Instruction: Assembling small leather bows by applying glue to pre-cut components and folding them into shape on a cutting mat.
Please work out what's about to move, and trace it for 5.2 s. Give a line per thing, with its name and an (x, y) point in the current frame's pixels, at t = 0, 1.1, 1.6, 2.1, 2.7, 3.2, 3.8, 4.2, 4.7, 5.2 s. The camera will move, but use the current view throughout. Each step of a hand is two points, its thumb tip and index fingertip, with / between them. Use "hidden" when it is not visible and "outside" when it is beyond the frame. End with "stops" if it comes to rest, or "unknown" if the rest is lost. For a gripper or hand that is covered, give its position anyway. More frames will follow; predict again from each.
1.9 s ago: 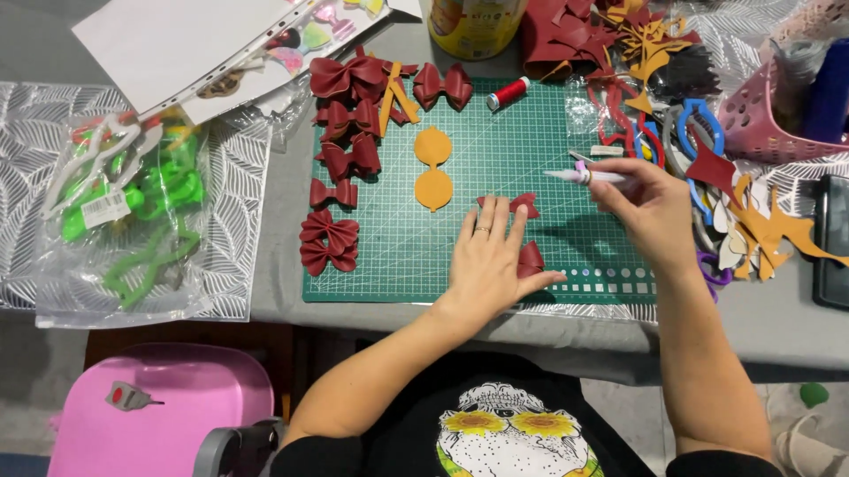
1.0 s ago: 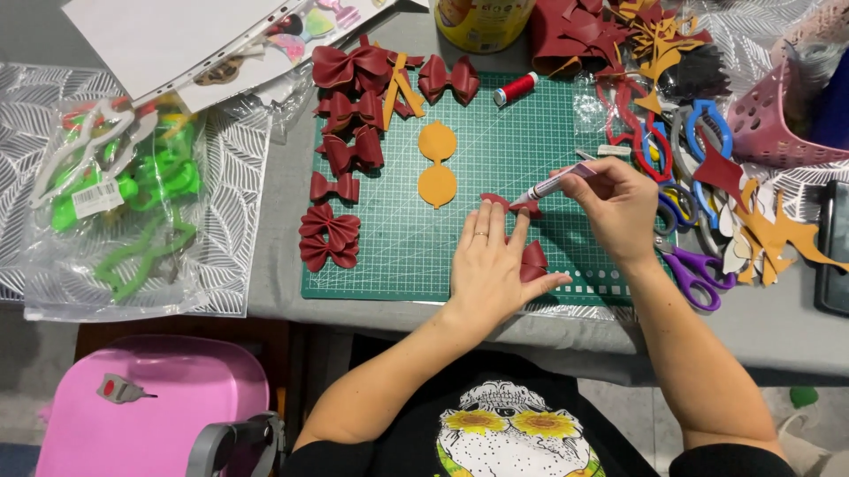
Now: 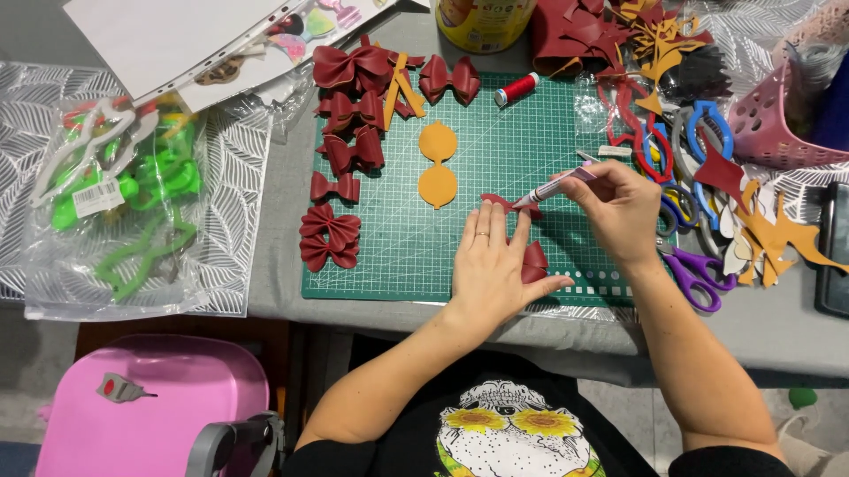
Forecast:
white and pink glue tube: (548, 188) (602, 258) (602, 258) (602, 258) (602, 258) (602, 258) (609, 246) (605, 250) (627, 242) (594, 234)
folded red leather bow loops with yellow backing: (532, 262) (516, 267) (515, 250) (519, 209) (524, 242) (502, 269) (534, 250) stops
left hand: (572, 285)/(525, 215) (472, 290)/(506, 256) (500, 276)/(512, 240) (515, 230)/(510, 206) (512, 254)/(517, 250) (483, 263)/(494, 259) (545, 326)/(534, 253) stops
right hand: (554, 178)/(565, 176) (559, 288)/(549, 268) (538, 250)/(533, 241) (538, 215)/(542, 178) (539, 254)/(559, 204) (573, 256)/(611, 223) (605, 254)/(613, 245) (585, 264)/(610, 258) (652, 235)/(654, 231) (606, 219)/(617, 219)

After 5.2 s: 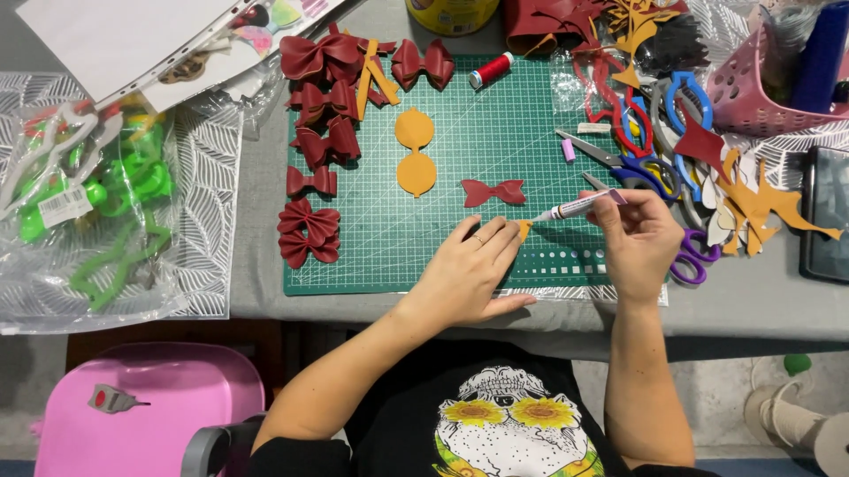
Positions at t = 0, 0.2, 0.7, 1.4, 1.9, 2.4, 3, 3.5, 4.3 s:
white and pink glue tube: (574, 208) (570, 208) (573, 211) (600, 207) stops
folded red leather bow loops with yellow backing: (521, 232) (522, 232) (522, 232) (493, 249) (489, 248) stops
left hand: (537, 302)/(521, 236) (538, 302)/(521, 236) (536, 302)/(520, 237) (504, 317)/(493, 255) (517, 329)/(501, 260) (517, 330)/(501, 261) (510, 330)/(500, 265) stops
right hand: (589, 194)/(601, 194) (587, 195)/(599, 195) (592, 198)/(603, 198) (631, 222)/(642, 214) (516, 249)/(535, 233) (505, 248)/(503, 240) stops

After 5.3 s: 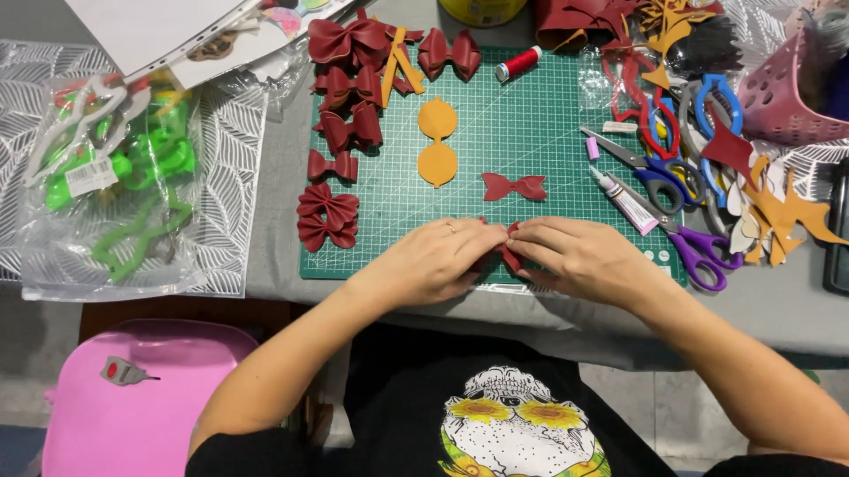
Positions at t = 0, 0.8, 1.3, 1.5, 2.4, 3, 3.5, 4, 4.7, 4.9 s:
flat red leather bow tail piece: (513, 187) (513, 187) (513, 187) (513, 187) (513, 187) (513, 187) (513, 187) (516, 204) (522, 197) hidden
folded red leather bow loops with yellow backing: (507, 248) (512, 243) (524, 191) (529, 182) (522, 180) (518, 184) (515, 184) (513, 188) (516, 187) (518, 178)
left hand: (476, 273)/(507, 231) (512, 232)/(500, 234) (526, 201)/(526, 200) (532, 188)/(527, 187) (511, 180)/(503, 187) (502, 185)/(494, 189) (500, 184)/(492, 187) (500, 180)/(489, 170) (510, 176)/(500, 181) (508, 208)/(511, 186)
right hand: (515, 266)/(515, 243) (516, 246)/(516, 232) (537, 208)/(540, 173) (543, 187)/(547, 158) (533, 186)/(535, 156) (529, 191)/(541, 155) (521, 191)/(540, 156) (520, 191)/(539, 165) (528, 188)/(532, 182) (532, 201)/(521, 187)

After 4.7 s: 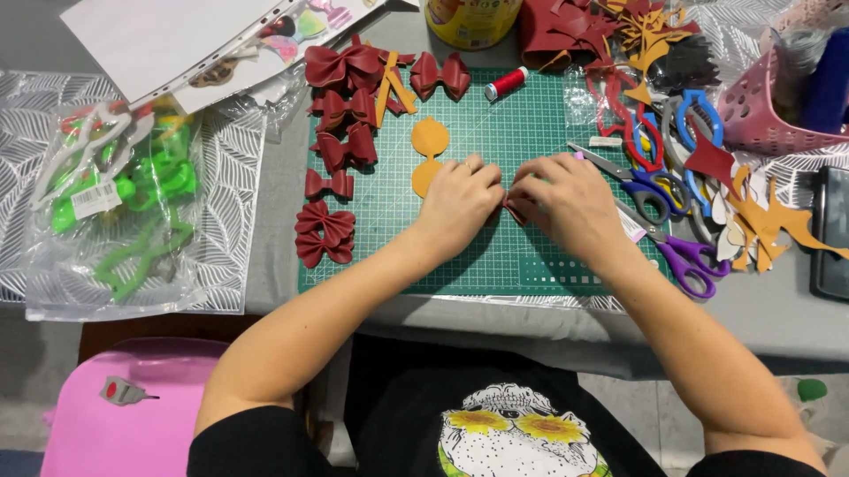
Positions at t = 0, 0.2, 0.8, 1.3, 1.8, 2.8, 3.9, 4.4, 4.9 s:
flat red leather bow tail piece: (507, 212) hidden hidden hidden hidden hidden hidden hidden (500, 178)
folded red leather bow loops with yellow backing: (505, 201) (506, 193) (508, 191) (507, 192) (508, 191) (508, 190) (509, 189) (508, 156) (500, 166)
yellow double-circle leather piece: (430, 158) (430, 158) (430, 158) (430, 158) (430, 158) (430, 158) (430, 158) (430, 158) (427, 130)
left hand: (499, 191)/(489, 197) (497, 222)/(500, 201) (485, 238)/(499, 203) (484, 240)/(498, 205) (488, 240)/(497, 205) (490, 236)/(489, 214) (486, 245)/(497, 201) (481, 204)/(495, 172) (475, 189)/(486, 154)
right hand: (517, 203)/(521, 197) (521, 215)/(510, 202) (516, 225)/(506, 208) (516, 226)/(507, 210) (515, 226)/(508, 212) (516, 225)/(508, 210) (521, 225)/(509, 208) (537, 188)/(509, 174) (593, 174)/(596, 163)

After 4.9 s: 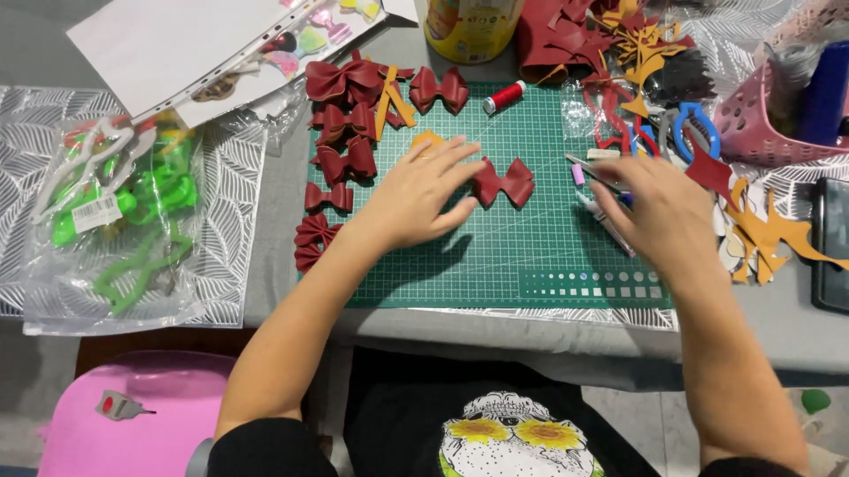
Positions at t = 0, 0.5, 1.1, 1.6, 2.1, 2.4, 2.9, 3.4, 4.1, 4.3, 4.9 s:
white and pink glue tube: (606, 223) (611, 222) (602, 228) (502, 236) (495, 238) (496, 238) (500, 237) (576, 219) (592, 225) stops
yellow double-circle leather piece: (426, 143) (447, 209) (447, 228) (436, 229) (429, 230) (429, 231) (427, 231) (430, 232) (432, 248) (429, 247) (429, 241)
left hand: (475, 200)/(486, 165) (472, 280)/(458, 229) (455, 293)/(443, 242) (450, 303)/(459, 248) (446, 301)/(462, 252) (447, 302)/(463, 254) (448, 302)/(461, 255) (449, 260)/(443, 252) (444, 271)/(448, 264) (441, 269)/(442, 264) (444, 255)/(429, 269)
right hand: (593, 185)/(595, 174) (606, 237)/(624, 221) (607, 239)/(617, 225) (521, 215)/(524, 214) (512, 218)/(517, 217) (511, 221)/(516, 219) (509, 221)/(516, 220) (602, 213)/(607, 197) (479, 265)/(472, 255) (475, 259)/(475, 254) (472, 250)/(481, 253)

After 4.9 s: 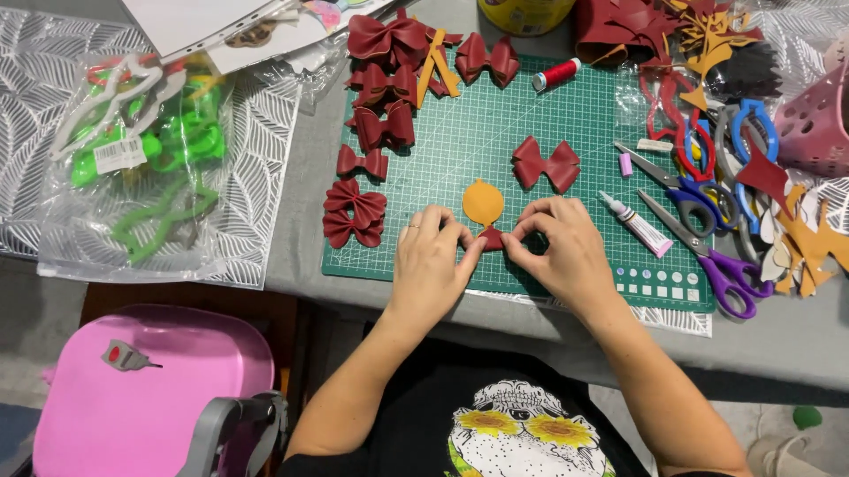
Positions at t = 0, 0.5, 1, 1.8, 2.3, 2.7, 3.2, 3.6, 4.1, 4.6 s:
white and pink glue tube: (639, 227) (639, 227) (639, 227) (633, 224) (652, 219) (532, 148) (516, 143) stops
left hand: (481, 241)/(465, 253) (481, 241)/(463, 255) (480, 239)/(483, 229) (474, 265)/(488, 227) stops
right hand: (508, 238)/(518, 242) (507, 233)/(519, 241) (508, 235)/(517, 240) (640, 238)/(661, 231) (671, 227)/(682, 222) (540, 138)/(548, 131) (526, 124)/(528, 119) (527, 120)/(529, 120) (534, 117)/(536, 120) (524, 122)/(528, 122)

